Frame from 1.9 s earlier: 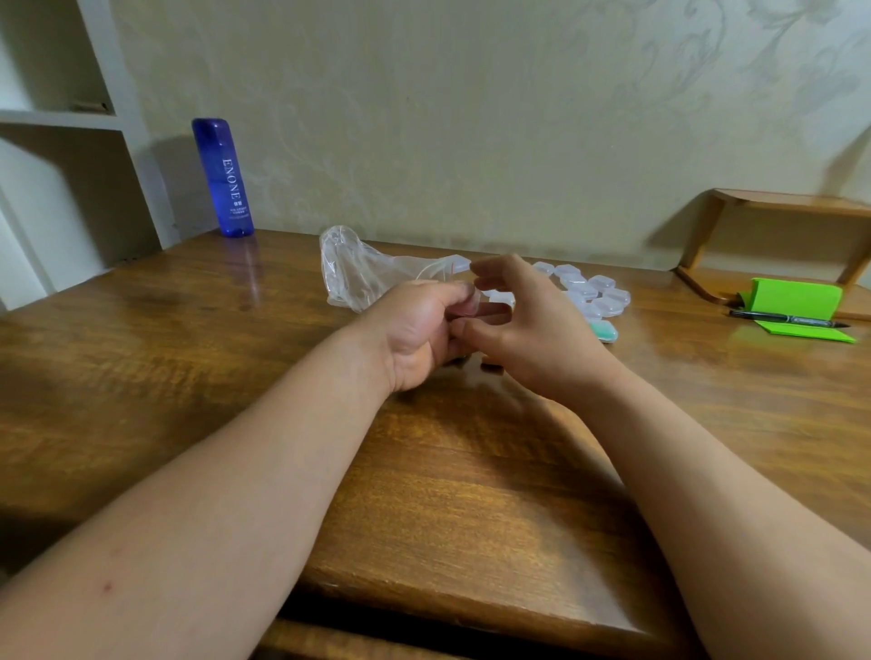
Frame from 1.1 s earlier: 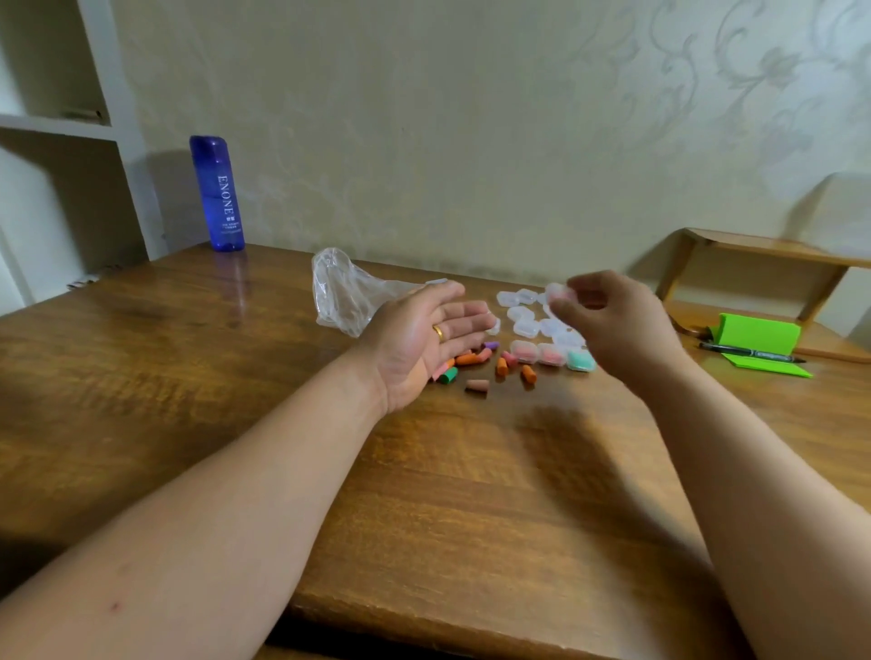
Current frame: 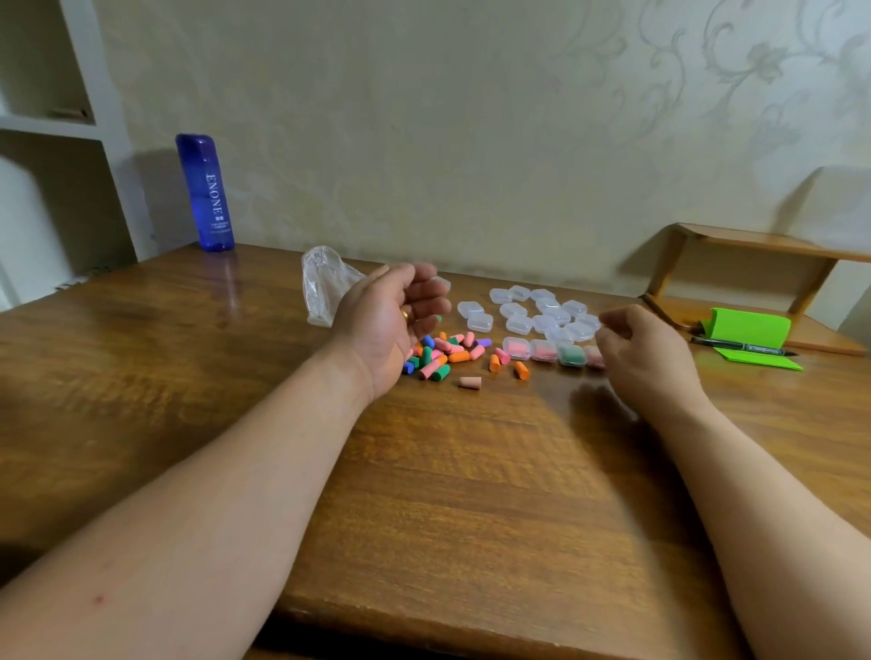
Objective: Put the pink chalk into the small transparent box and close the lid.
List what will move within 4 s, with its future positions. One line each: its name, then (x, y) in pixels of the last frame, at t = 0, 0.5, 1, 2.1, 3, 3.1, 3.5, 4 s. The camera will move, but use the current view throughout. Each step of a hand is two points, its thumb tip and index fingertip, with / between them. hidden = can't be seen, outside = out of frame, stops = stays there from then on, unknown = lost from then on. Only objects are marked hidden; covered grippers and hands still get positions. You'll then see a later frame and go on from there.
small transparent box: (479, 321) (473, 322) (482, 273) (480, 315) (483, 326) (483, 318) (484, 324) (401, 298)
left hand: (407, 275)/(432, 275) (393, 270)/(423, 278) (439, 280)/(452, 298) (484, 325)/(483, 303) (476, 327)/(485, 308) (465, 320)/(479, 301) (477, 352)/(493, 321) (398, 264)/(429, 291)
right hand: (604, 331)/(602, 317) (479, 320)/(483, 310) (481, 277)/(483, 256) (489, 306)/(491, 310) (487, 315)/(492, 322) (500, 311)/(500, 314) (517, 295)/(504, 307) (496, 321)/(488, 324)

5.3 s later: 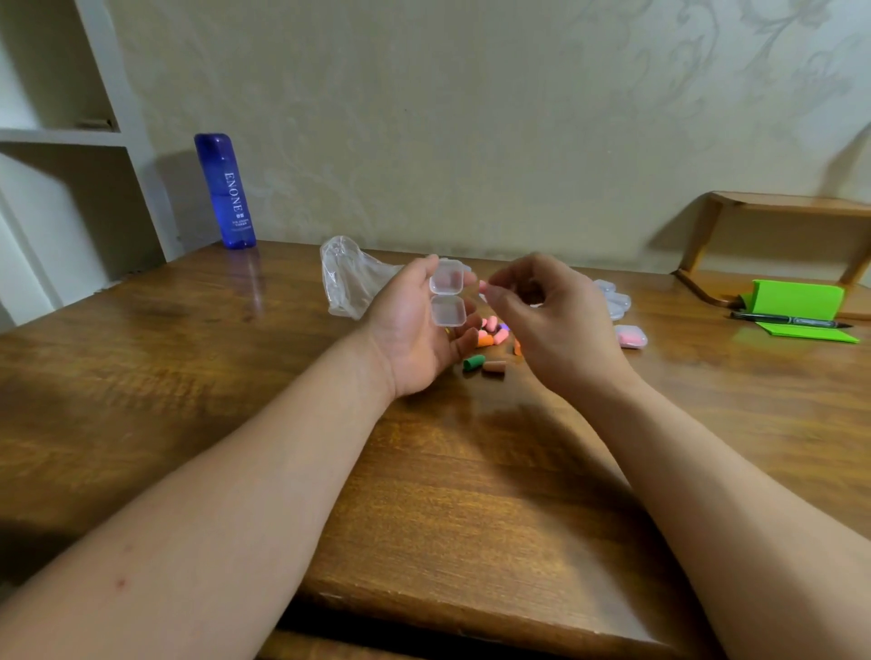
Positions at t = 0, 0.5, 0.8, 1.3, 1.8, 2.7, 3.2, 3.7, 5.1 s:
small transparent box: (448, 297) (453, 295) (433, 286) (432, 285) (436, 287) (459, 296) (465, 298) (452, 305) (476, 306)
pink chalk piece: (483, 286) (448, 319) (435, 308) (434, 307) (438, 311) (459, 318) (464, 321) (450, 313) hidden
left hand: (436, 263)/(479, 282) (445, 262)/(486, 284) (425, 256)/(467, 271) (422, 255)/(462, 271) (426, 258)/(468, 274) (453, 259)/(488, 284) (457, 264)/(501, 289) (438, 254)/(493, 290) (472, 287)/(482, 302)
right hand: (490, 286)/(494, 286) (451, 311)/(455, 306) (546, 262)/(533, 276) (503, 326)/(486, 317) (505, 302)/(500, 299) (472, 300)/(473, 299) (491, 281)/(484, 288) (468, 292)/(460, 294) (470, 306)/(475, 279)

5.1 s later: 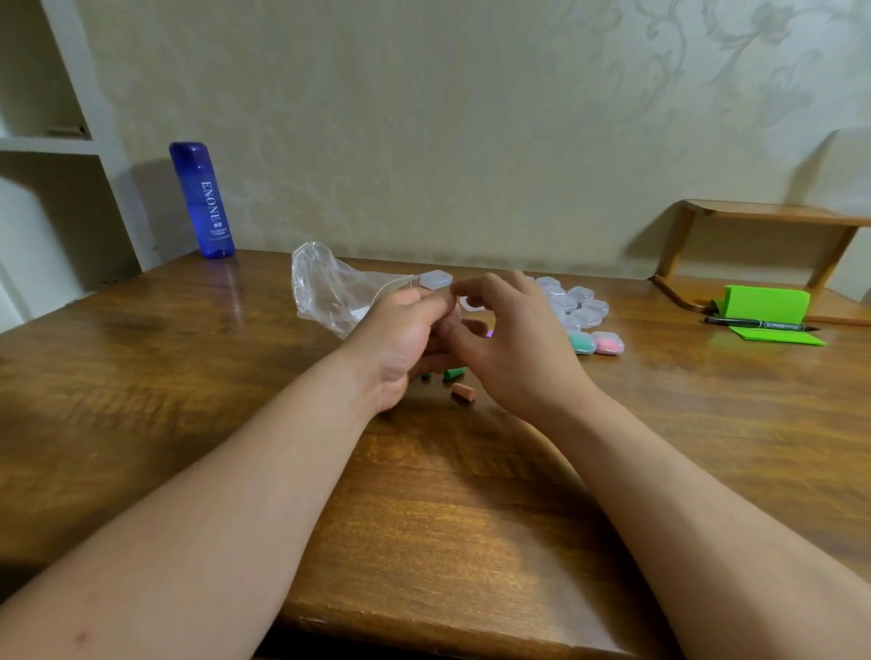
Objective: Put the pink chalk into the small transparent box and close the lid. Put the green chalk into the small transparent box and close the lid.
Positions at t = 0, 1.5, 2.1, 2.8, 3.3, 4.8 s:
small transparent box: (455, 316) (521, 354) (517, 360) stops
small transparent box: hidden (523, 313) (523, 313) (518, 313) (485, 289) (476, 308)
left hand: (450, 296)/(460, 312) (415, 269)/(424, 277) (406, 267)/(418, 272) (411, 270)/(420, 276) (474, 290)/(467, 262) (470, 313)/(473, 292)
right hand: (448, 316)/(453, 289) (512, 360)/(518, 341) (567, 303)/(549, 291) (520, 322)/(527, 310) (499, 279)/(488, 276) (483, 294)/(481, 298)

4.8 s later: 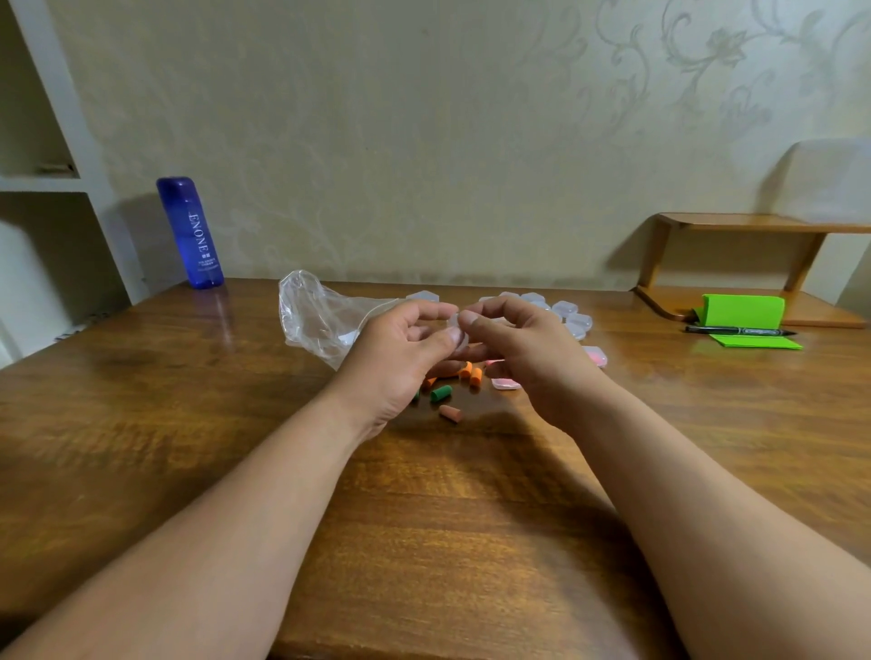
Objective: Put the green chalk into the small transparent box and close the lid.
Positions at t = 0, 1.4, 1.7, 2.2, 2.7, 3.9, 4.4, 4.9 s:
small transparent box: (459, 331) (461, 346) (416, 329) (390, 319) (416, 329) (372, 313) (397, 318) (425, 330)
green chalk piece: (441, 393) (441, 393) (441, 393) (435, 392) (427, 330) (380, 334) (402, 340) (422, 352)
green chalk piece: (414, 389) (414, 389) (414, 389) (414, 389) hidden (403, 392) (459, 319) (420, 339)
left hand: (453, 336)/(456, 314) (463, 372)/(485, 355) (409, 301)/(446, 333) (379, 300)/(413, 319) (412, 317)/(442, 321) (354, 295)/(391, 309) (385, 298)/(418, 313) (411, 309)/(456, 327)
right hand: (464, 316)/(463, 320) (482, 313)/(459, 310) (475, 306)/(461, 304) (442, 388)/(434, 382) (440, 335)/(437, 331) (402, 384)/(430, 390) (469, 327)/(470, 319) (431, 336)/(426, 328)

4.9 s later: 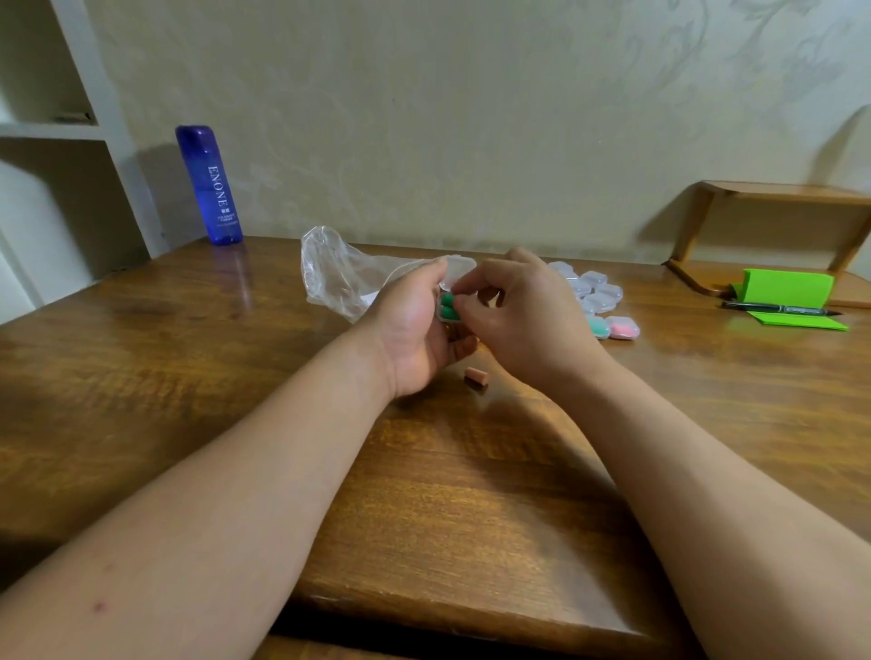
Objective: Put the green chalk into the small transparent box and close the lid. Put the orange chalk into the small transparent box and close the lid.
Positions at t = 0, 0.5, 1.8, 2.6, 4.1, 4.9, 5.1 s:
small transparent box: (453, 290) (456, 290) (466, 303) (578, 336) (562, 347) stops
small transparent box: (485, 285) (485, 285) (485, 285) (485, 285) (485, 285) (476, 282) (487, 265)
green chalk piece: (449, 313) (455, 314) (463, 308) (578, 339) (563, 351) stops
green chalk piece: (448, 299) (453, 304) (465, 301) (578, 332) (560, 343) stops
left hand: (440, 267)/(485, 289) (443, 262)/(483, 288) (468, 293)/(492, 293) (451, 249)/(465, 262) (416, 230)/(422, 282) (391, 220)/(409, 278) (399, 222)/(415, 279)
right hand: (461, 295)/(456, 288) (509, 261)/(493, 258) (471, 308)/(469, 278) (575, 340)/(586, 320) (608, 259)/(589, 248) (486, 295)/(468, 276) (480, 279)/(477, 257)

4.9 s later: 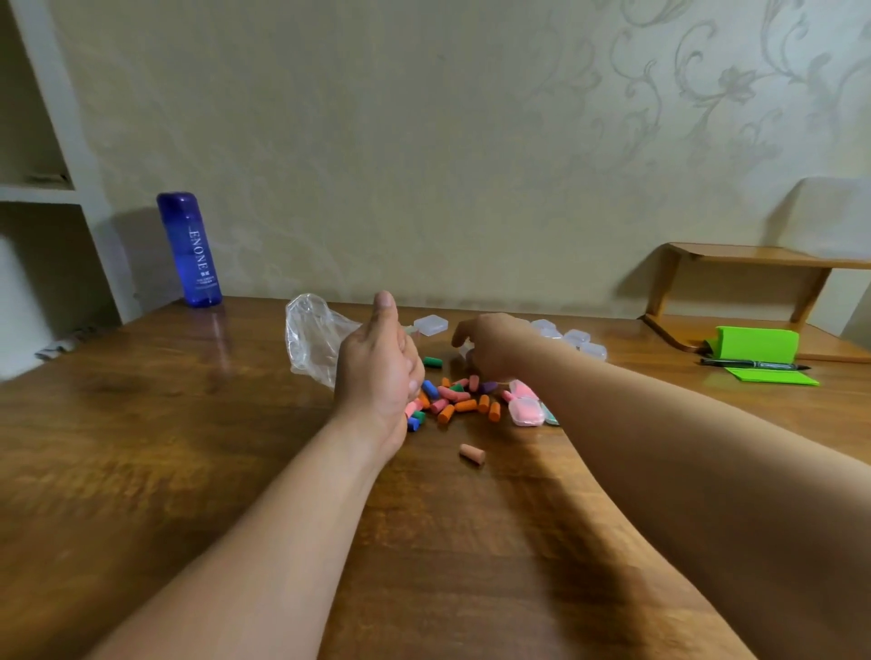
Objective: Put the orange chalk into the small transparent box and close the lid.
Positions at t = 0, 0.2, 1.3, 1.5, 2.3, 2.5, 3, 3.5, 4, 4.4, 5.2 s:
small transparent box: (465, 350) (476, 334) (524, 377) (523, 383) (510, 378) (519, 388) (393, 354) (390, 350) (399, 356) (426, 376) (444, 379)
orange chalk piece: (494, 410) (494, 410) (494, 410) (494, 410) (494, 410) (494, 410) (494, 410) (493, 412) (493, 381) (493, 356) (436, 390)
left hand: (381, 297)/(401, 358) (390, 299)/(407, 358) (489, 367)/(487, 342) (494, 373)/(493, 347) (456, 374)/(480, 350) (479, 404)/(497, 374) (364, 311)/(409, 329) (361, 307)/(404, 323) (374, 315)/(419, 332) (402, 329)/(446, 353) (417, 329)/(460, 354)
right hand: (474, 357)/(454, 337) (468, 343)/(463, 320) (489, 353)/(493, 360) (487, 359)/(490, 367) (510, 352)/(501, 347) (508, 348)/(493, 338) (517, 353)/(499, 354) (487, 398)/(492, 392) (502, 394)/(503, 399) (509, 343)/(502, 355) (454, 378)/(443, 377)

